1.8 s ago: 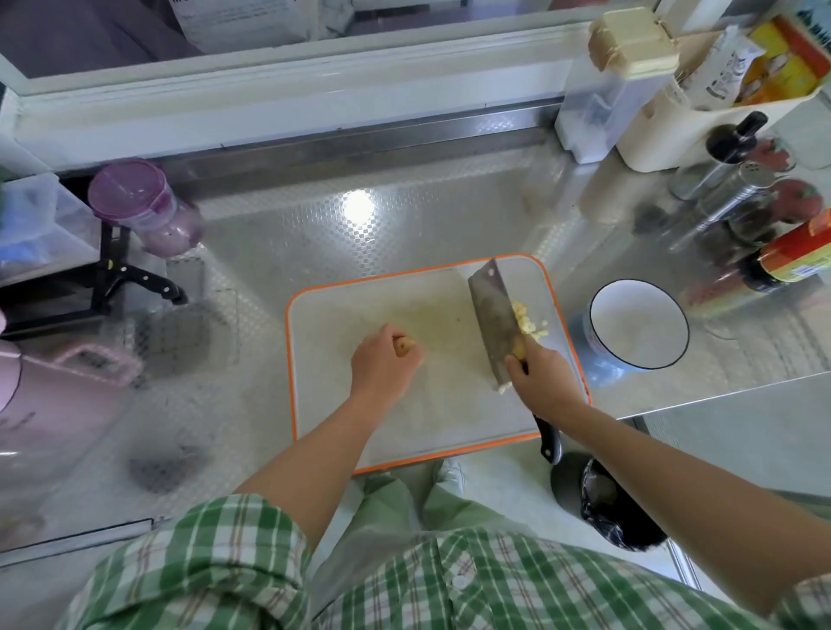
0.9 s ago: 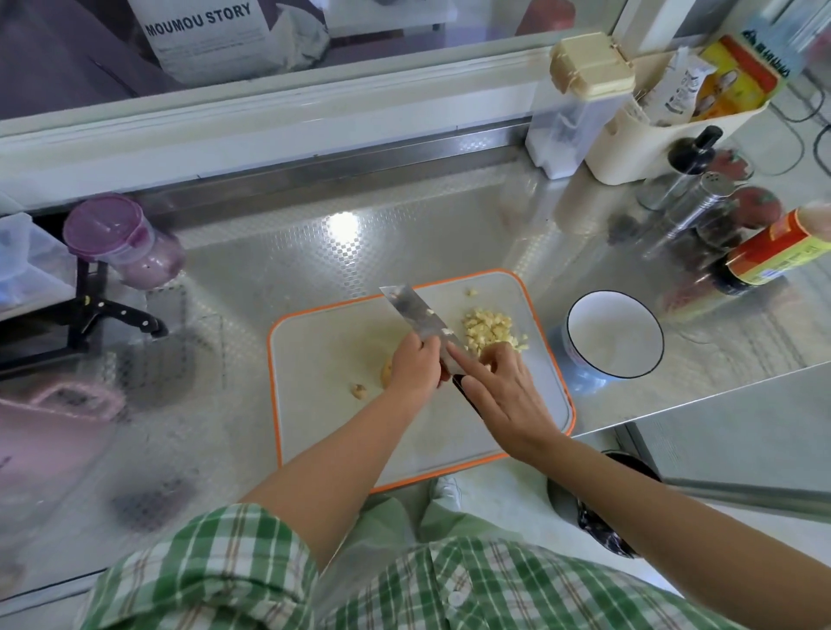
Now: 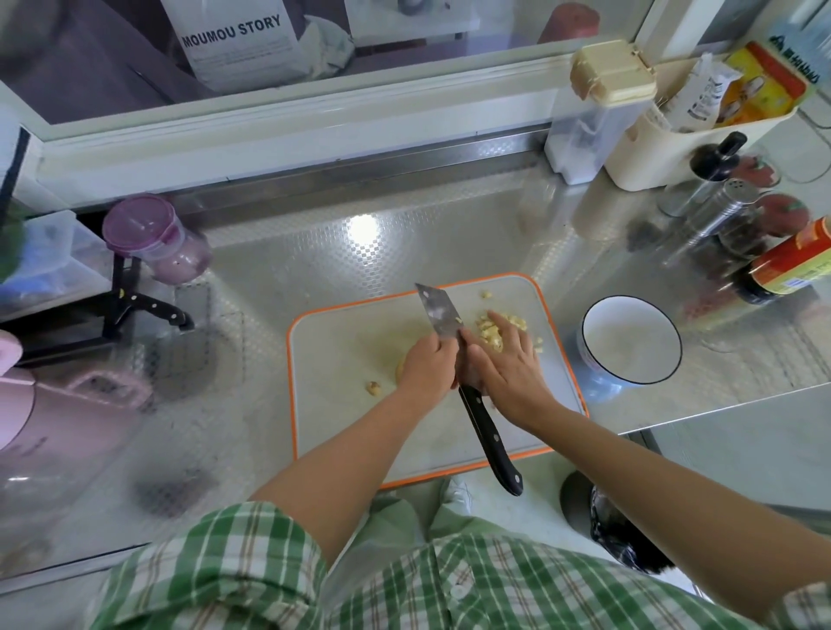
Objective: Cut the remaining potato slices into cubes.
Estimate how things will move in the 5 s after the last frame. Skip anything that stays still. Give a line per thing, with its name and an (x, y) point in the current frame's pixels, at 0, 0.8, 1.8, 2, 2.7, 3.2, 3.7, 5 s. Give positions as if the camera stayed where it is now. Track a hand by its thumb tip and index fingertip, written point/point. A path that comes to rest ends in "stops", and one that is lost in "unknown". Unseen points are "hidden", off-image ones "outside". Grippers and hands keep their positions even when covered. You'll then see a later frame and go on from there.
cleaver with black handle: (457, 348) (451, 356) (470, 342) (472, 333) (430, 351) (438, 341) (437, 349) (428, 344)
potato piece: (400, 370) hidden (415, 363) (417, 351) (425, 367) stops
left hand: (454, 340)/(455, 356) (431, 339)/(433, 361) (423, 373)/(411, 350) (427, 350)/(407, 348) (426, 356)/(420, 366) (421, 368)/(413, 368) stops
right hand: (476, 345)/(463, 325) (474, 333)/(469, 317) (485, 371)/(487, 380) (489, 368)/(496, 379) (445, 381)/(457, 396) (456, 364)/(470, 376) (460, 376)/(469, 380) (450, 373)/(458, 380)

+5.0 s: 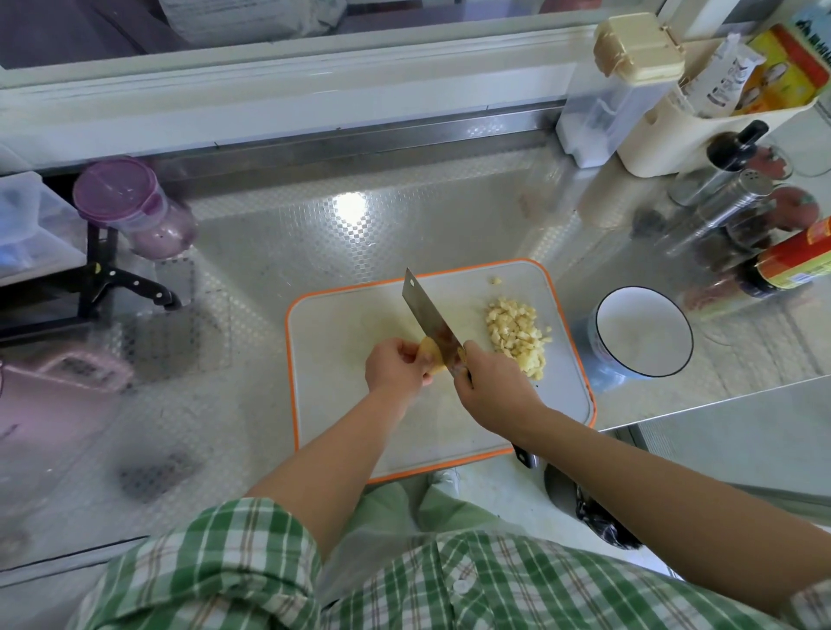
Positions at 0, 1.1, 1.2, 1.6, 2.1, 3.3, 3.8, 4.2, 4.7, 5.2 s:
right hand: (462, 363)/(471, 371) (472, 373)/(479, 378) (470, 373)/(477, 378) (456, 368)/(463, 371) (450, 369)/(458, 372) (454, 367)/(461, 368) (449, 368)/(453, 364) (458, 357)/(464, 363) (452, 364)/(464, 371) (445, 361)/(453, 364)

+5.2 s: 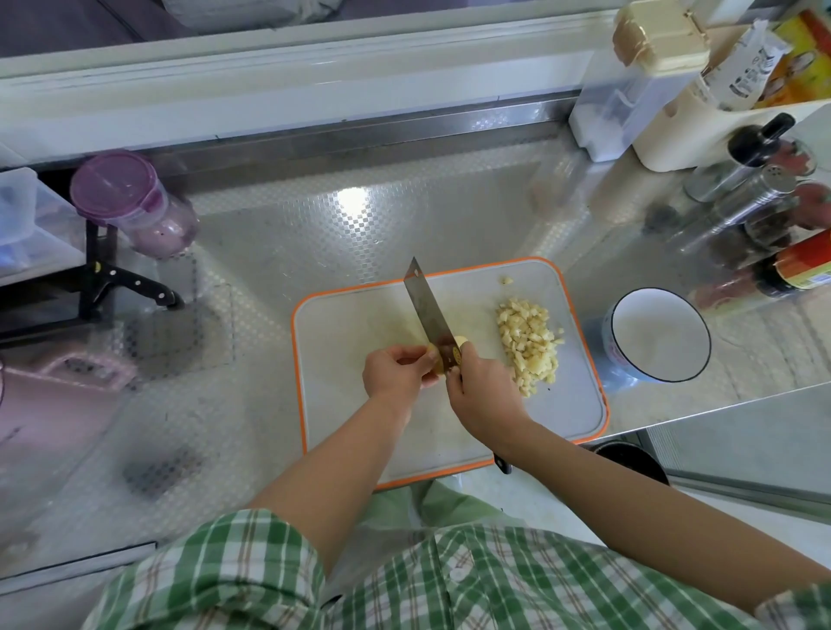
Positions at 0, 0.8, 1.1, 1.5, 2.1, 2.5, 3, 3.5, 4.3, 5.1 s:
cleaver with black handle: (438, 330) (454, 326) (447, 337) (447, 335) (441, 334) (438, 333) (453, 331) (447, 333) (431, 326) (440, 334)
right hand: (457, 365)/(464, 369) (472, 357)/(481, 366) (464, 365)/(473, 373) (461, 366)/(470, 369) (455, 363)/(464, 370) (454, 371)/(462, 376) (468, 362)/(477, 368) (461, 364)/(474, 372) (449, 361)/(456, 364) (457, 364)/(464, 371)

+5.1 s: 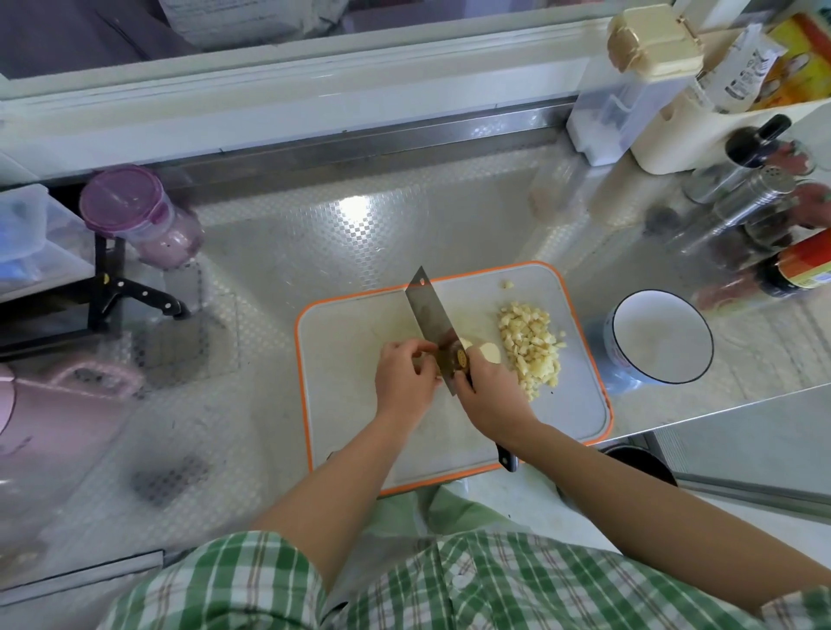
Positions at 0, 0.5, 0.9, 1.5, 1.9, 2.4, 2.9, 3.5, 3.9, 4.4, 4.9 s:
cleaver with black handle: (441, 339) (443, 339) (432, 344) (436, 342) (430, 338) (427, 332) (424, 332) (435, 337) (425, 336) (437, 328) (435, 336)
left hand: (428, 355)/(436, 346) (425, 352)/(414, 366) (427, 360)/(428, 364) (428, 362)/(428, 364) (431, 358)/(431, 360) (433, 357)/(435, 357) (428, 356)/(435, 362) (422, 356)/(424, 361) stops

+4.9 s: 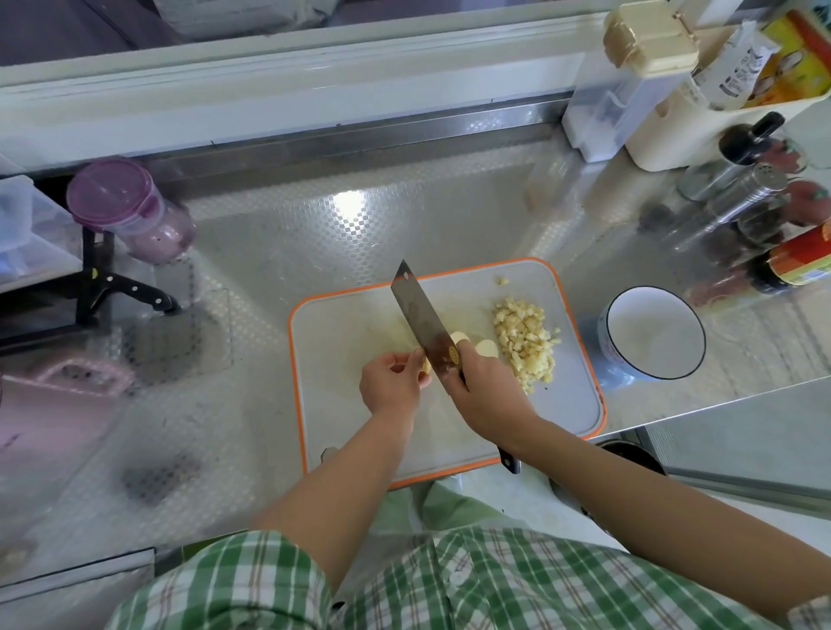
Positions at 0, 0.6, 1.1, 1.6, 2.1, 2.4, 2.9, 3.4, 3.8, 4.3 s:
cleaver with black handle: (430, 333) (433, 328) (428, 326) (428, 328) (426, 327) (426, 326) (421, 327) (474, 290) (488, 304) (478, 298)
potato piece: (425, 365) (429, 366) (426, 364) (427, 362) (425, 362) (425, 362) (419, 365) (426, 350) (430, 350) (361, 320)
left hand: (421, 349)/(421, 361) (421, 346)/(423, 354) (416, 342)/(419, 350) (420, 341)/(424, 351) (415, 339)/(420, 347) (414, 338)/(419, 347) (408, 347)/(410, 353) (425, 342)/(420, 348) (427, 356)/(435, 336) (363, 324)/(340, 313)
right hand: (449, 364)/(458, 369) (451, 359)/(460, 363) (447, 358)/(454, 362) (447, 362)/(455, 365) (445, 365)/(454, 370) (443, 367)/(450, 371) (439, 363)/(444, 363) (481, 316)/(489, 329) (499, 330)/(498, 334) (488, 325)/(488, 331)

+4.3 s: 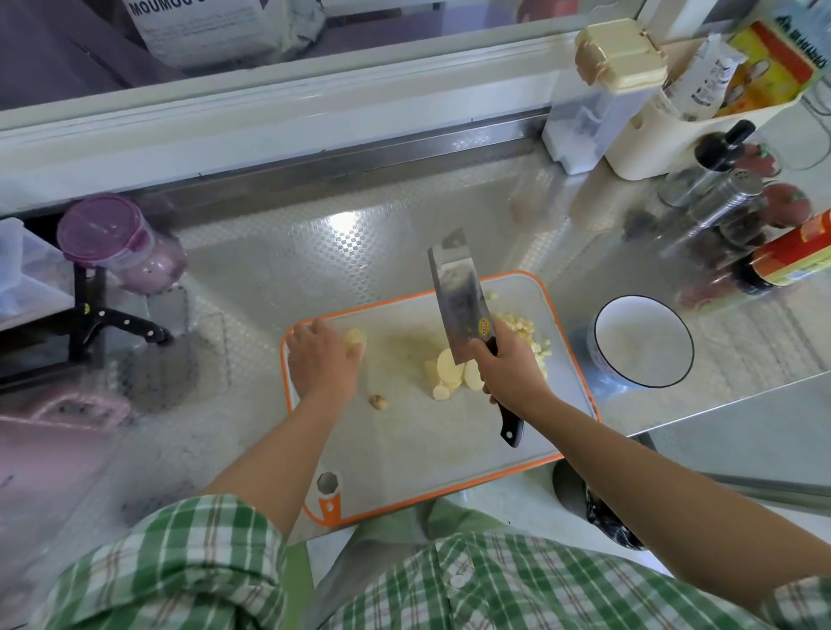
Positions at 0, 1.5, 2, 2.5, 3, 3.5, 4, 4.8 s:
cleaver with black handle: (466, 316) (520, 329) (521, 334) (437, 383) (467, 369) (381, 394) (390, 390) (476, 370)
stack of potato slices: (449, 368) (461, 376) (468, 378) (371, 347) (382, 372) (308, 408) (306, 417) (421, 387)
loose potato slices: (438, 387) (438, 387) (438, 387) (438, 387) (438, 387) (362, 422) (349, 420) (349, 420)
small brown potato end: (378, 401) (378, 401) (378, 401) (368, 408) (358, 415) (347, 422) (332, 431) (332, 431)
left hand: (354, 346)/(331, 335) (447, 370)/(460, 350) (463, 381)/(468, 353) (370, 345)/(360, 336) (381, 366)/(372, 358) (310, 398)/(300, 388) (306, 409)/(298, 397) (437, 419)/(414, 368)
right hand: (477, 342)/(477, 348) (528, 360)/(533, 366) (530, 365)/(537, 372) (458, 413)/(471, 419) (476, 417)/(484, 411) (401, 431)/(407, 430) (403, 428)/(409, 427) (489, 407)/(500, 401)

